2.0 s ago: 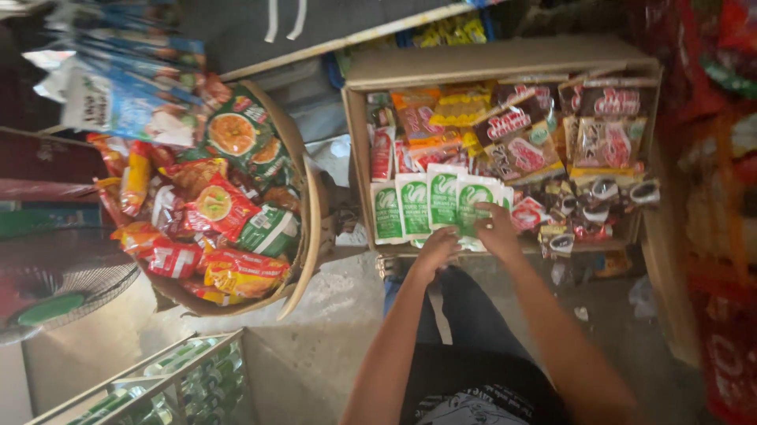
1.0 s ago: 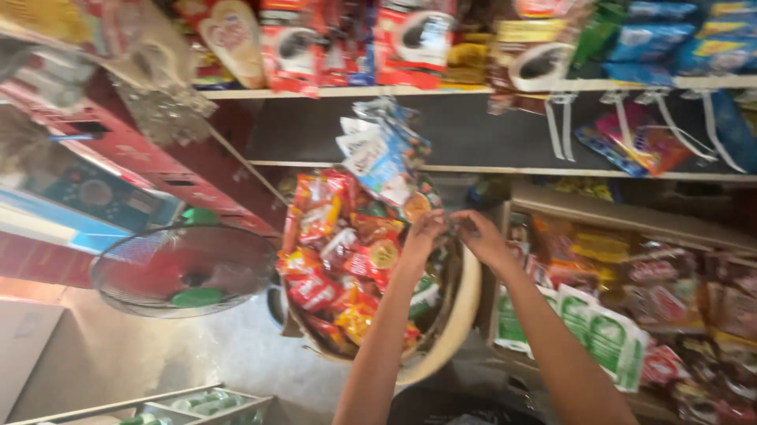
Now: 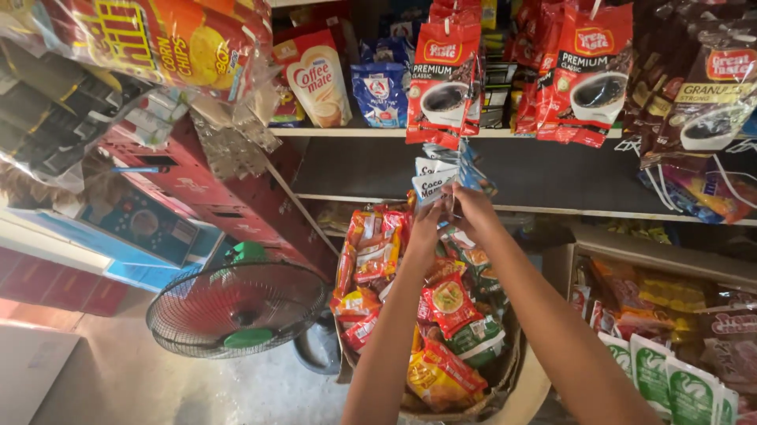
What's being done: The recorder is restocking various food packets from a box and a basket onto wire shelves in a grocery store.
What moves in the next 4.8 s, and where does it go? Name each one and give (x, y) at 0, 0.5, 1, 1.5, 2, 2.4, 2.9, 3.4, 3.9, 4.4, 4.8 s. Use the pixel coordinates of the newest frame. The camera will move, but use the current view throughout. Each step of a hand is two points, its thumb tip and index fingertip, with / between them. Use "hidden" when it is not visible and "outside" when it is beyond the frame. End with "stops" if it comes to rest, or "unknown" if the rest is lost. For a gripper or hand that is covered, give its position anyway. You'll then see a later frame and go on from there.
bunch of blue Coco Mama pouches: (450, 177) (452, 174) (460, 177) (537, 207) (691, 251) outside outside outside outside outside outside
blue Coco Mama pouch: hidden hidden hidden hidden hidden hidden hidden hidden hidden (690, 251) (717, 271)
left hand: (437, 203)/(445, 201) (451, 176)/(459, 173) (465, 177)/(472, 180) (539, 211)/(543, 217) (670, 255)/(670, 257) (724, 252)/(721, 254) (712, 191)/(708, 193) (707, 199)/(698, 200) (706, 220)/(704, 226) (691, 261)/(654, 248) (697, 271)/(681, 266)
right hand: (455, 185)/(443, 191) (459, 175)/(451, 179) (471, 179)/(461, 177) (545, 214)/(532, 215) (672, 256)/(656, 258) (725, 255)/(706, 253) (720, 192)/(705, 194) (702, 201)/(688, 204) (715, 224)/(700, 225) (688, 268)/(699, 246) (723, 284)/(711, 269)

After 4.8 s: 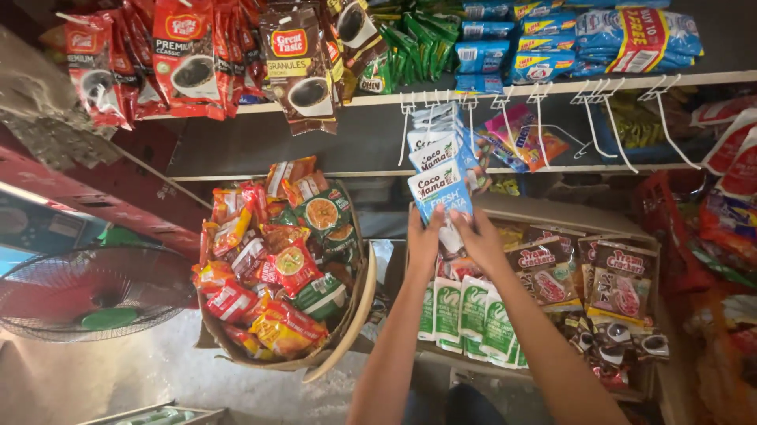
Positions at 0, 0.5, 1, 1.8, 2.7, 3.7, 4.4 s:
blue Coco Mama pouch: (442, 205) (438, 224) (449, 293) (427, 292) (425, 273) stops
blue Coco Mama pouch: hidden hidden hidden hidden (436, 169) (434, 208) (433, 248)
left hand: (440, 208)/(438, 204) (434, 226)/(429, 217) (432, 300)/(429, 292) (415, 328)/(412, 318) (435, 231)/(439, 225) (437, 229)/(434, 217) (447, 282)/(435, 263)
right hand: (455, 216)/(460, 204) (446, 234)/(452, 220) (442, 305)/(453, 298) (423, 348)/(435, 323) (457, 183)/(471, 161) (457, 188)/(455, 191) (443, 272)/(445, 260)

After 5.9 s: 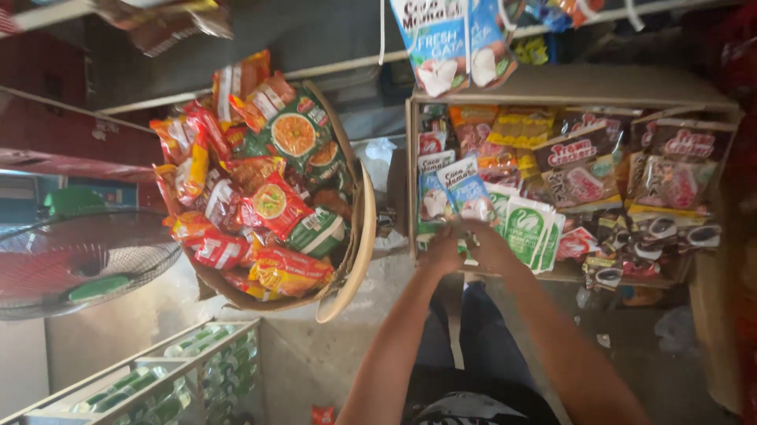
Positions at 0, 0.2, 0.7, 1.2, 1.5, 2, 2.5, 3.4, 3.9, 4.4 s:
blue Coco Mama pouch: hidden hidden (445, 28) (434, 18) (447, 54) (447, 106) (443, 155) (522, 197) (511, 170) (514, 167)
left hand: (464, 255)/(457, 221) (472, 223)/(455, 196) (456, 101)/(424, 64) (477, 112)/(453, 72) (463, 94)/(435, 73) (471, 149)/(445, 139) (471, 195)/(447, 177) (499, 252)/(479, 216) (479, 263)/(478, 223) (502, 208)/(485, 175)
right hand: (466, 240)/(458, 224) (469, 213)/(466, 196) (480, 59)/(491, 17) (469, 20)/(472, 18) (476, 40)/(478, 41) (477, 88)/(475, 87) (474, 146)/(470, 142) (525, 223)/(532, 202) (519, 239)/(508, 213) (493, 175)/(491, 152)

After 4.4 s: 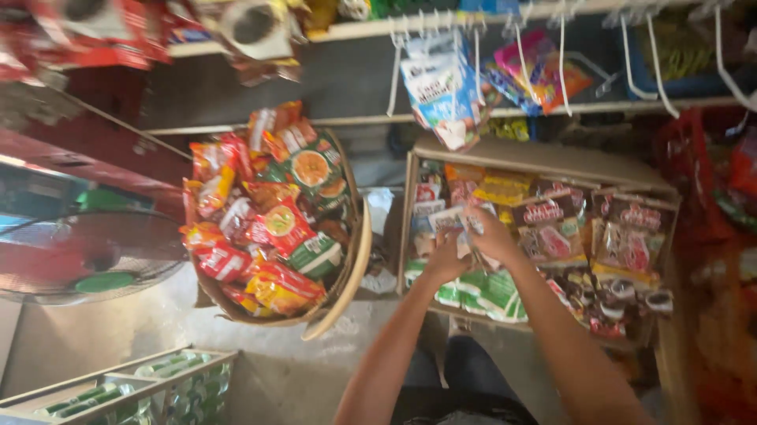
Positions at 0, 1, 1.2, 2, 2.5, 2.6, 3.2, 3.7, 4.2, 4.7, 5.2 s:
blue Coco Mama pouch: hidden (431, 136) (433, 162) (483, 246) (540, 205) (538, 203) (520, 212) stops
left hand: (472, 258)/(460, 228) (445, 163)/(414, 141) (455, 187)/(432, 168) (483, 271)/(470, 242) (498, 269)/(493, 234) (492, 284)/(498, 248) (498, 298)/(490, 265) (477, 195)/(471, 163) (451, 124)/(435, 90) (446, 139)/(431, 110) (441, 128)/(425, 114)
right hand: (466, 228)/(466, 209) (460, 154)/(456, 150) (464, 177)/(458, 171) (474, 286)/(493, 252) (522, 273)/(542, 241) (522, 278)/(515, 249) (505, 292)/(495, 273) (470, 179)/(461, 153) (460, 71)/(475, 41) (446, 96)/(468, 77) (448, 104)/(444, 95)

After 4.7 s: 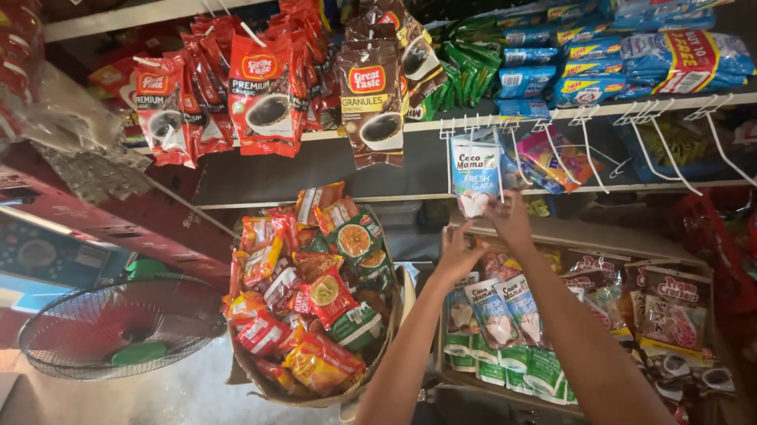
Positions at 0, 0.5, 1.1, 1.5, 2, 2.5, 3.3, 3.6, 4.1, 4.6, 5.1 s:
blue Coco Mama pouch: (477, 178) (487, 194) (483, 233) (483, 248) (514, 289) (537, 311) (547, 317) stops
blue Coco Mama pouch: hidden hidden hidden hidden hidden hidden hidden hidden (478, 178) (493, 211) (497, 257)
left hand: (486, 247)/(469, 220) (482, 238)/(463, 223) (482, 257)/(474, 249) (484, 277)/(476, 270) (516, 314)/(506, 307) (532, 339)/(514, 320) (546, 364)/(532, 335) (534, 309)/(523, 280) (497, 246)/(481, 221) (500, 232)/(475, 212) (510, 276)/(497, 262)
right hand: (482, 208)/(501, 191) (488, 218)/(481, 208) (490, 258)/(486, 253) (491, 276)/(490, 270) (524, 314)/(522, 304) (555, 347)/(560, 322) (543, 357)/(535, 341) (520, 284)/(515, 265) (489, 188)/(497, 183) (512, 225)/(512, 221) (522, 270)/(519, 266)

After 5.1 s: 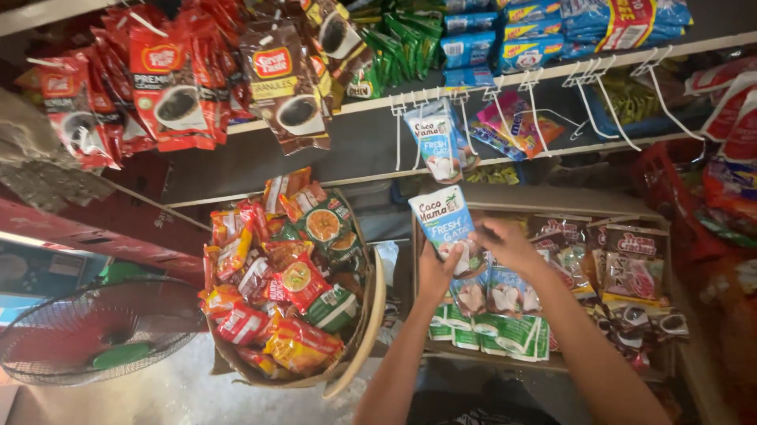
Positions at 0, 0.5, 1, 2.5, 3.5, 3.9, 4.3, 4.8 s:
blue Coco Mama pouch: (447, 228) (484, 278) (509, 282) (519, 266) stops
blue Coco Mama pouch: hidden hidden hidden (438, 130) (435, 175) (436, 203) (434, 224) (449, 264)
left hand: (461, 245)/(449, 233) (492, 293)/(476, 282) (507, 307)/(485, 286) (454, 174)/(440, 143) (440, 183)/(417, 171) (446, 216)/(437, 202) (442, 236)/(426, 220) (454, 277)/(449, 269)
right hand: (472, 238)/(470, 234) (503, 288)/(503, 289) (531, 299)/(535, 290) (465, 165)/(468, 130) (457, 163)/(461, 158) (458, 191)/(459, 192) (453, 224)/(454, 214) (449, 294)/(460, 272)

